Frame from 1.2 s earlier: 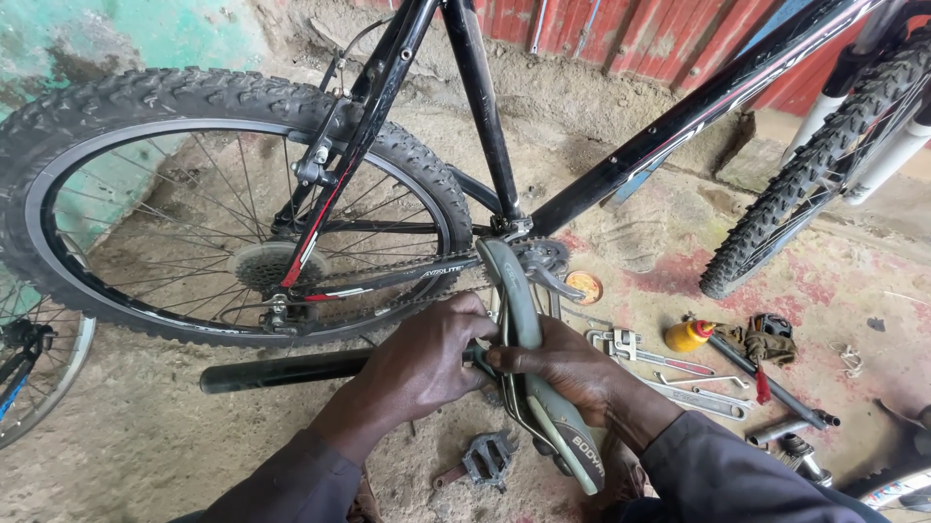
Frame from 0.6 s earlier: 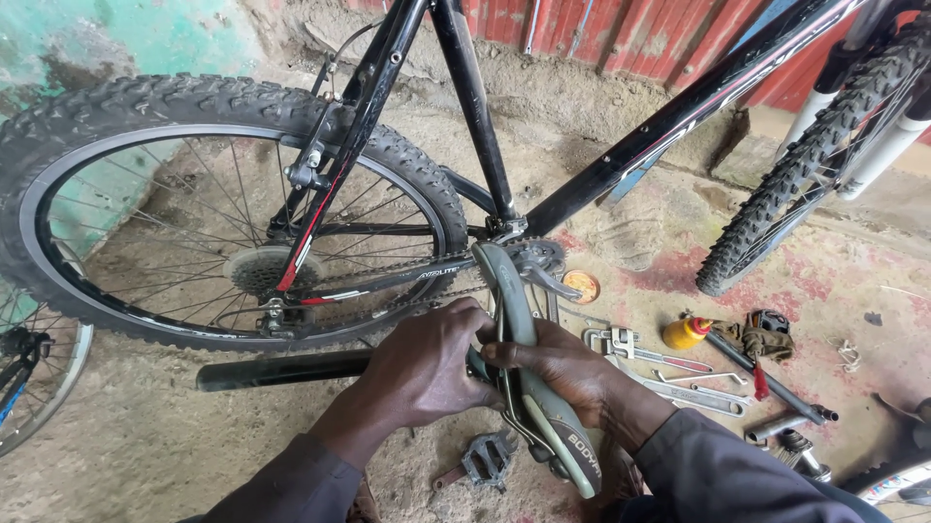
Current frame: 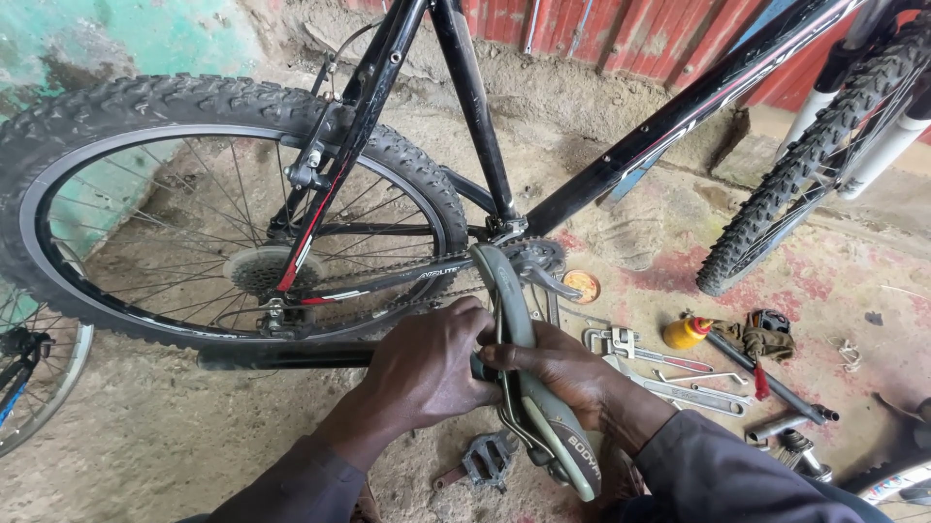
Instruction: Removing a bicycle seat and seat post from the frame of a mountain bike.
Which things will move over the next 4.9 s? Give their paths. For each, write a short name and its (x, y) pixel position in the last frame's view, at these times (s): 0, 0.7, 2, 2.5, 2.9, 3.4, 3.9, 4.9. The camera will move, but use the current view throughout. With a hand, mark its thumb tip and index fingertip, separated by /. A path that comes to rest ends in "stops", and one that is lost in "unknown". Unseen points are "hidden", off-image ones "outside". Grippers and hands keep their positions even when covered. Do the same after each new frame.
left hand: (495, 388)/(479, 343) (457, 374)/(459, 348) (482, 371)/(489, 319) (499, 375)/(490, 323) (490, 367)/(492, 324) (487, 375)/(484, 335) (493, 372)/(485, 326) (496, 365)/(481, 317)
right hand: (495, 360)/(487, 347) (486, 367)/(497, 351) (493, 361)/(498, 340) (492, 357)/(496, 335) (513, 326)/(501, 326) (528, 312)/(504, 320) (530, 312)/(510, 327) (493, 349)/(511, 301)

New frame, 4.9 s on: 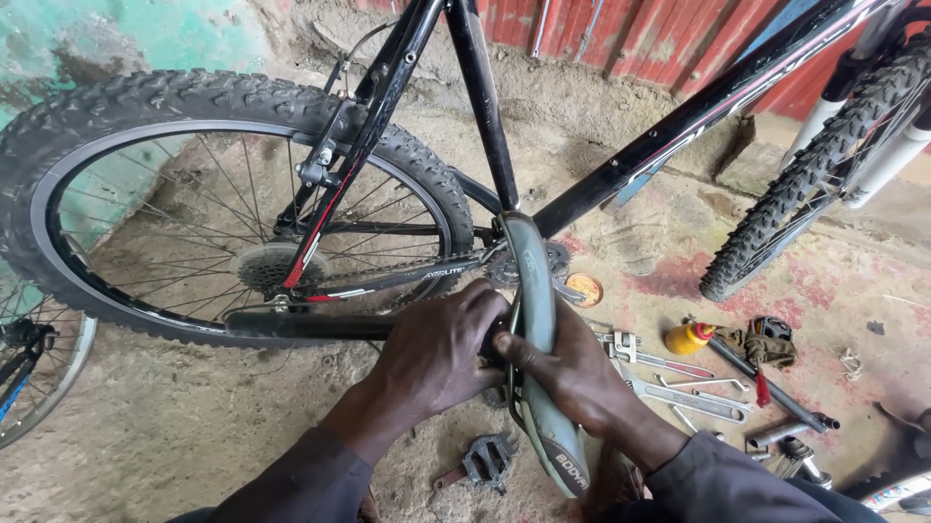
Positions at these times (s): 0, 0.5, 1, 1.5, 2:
left hand: (504, 364)/(490, 315) (502, 372)/(500, 313) (515, 369)/(516, 372) (523, 381)/(538, 341) (513, 356)/(541, 345)
right hand: (503, 347)/(520, 300) (496, 376)/(513, 323) (535, 387)/(532, 318) (513, 404)/(512, 322) (544, 426)/(525, 310)

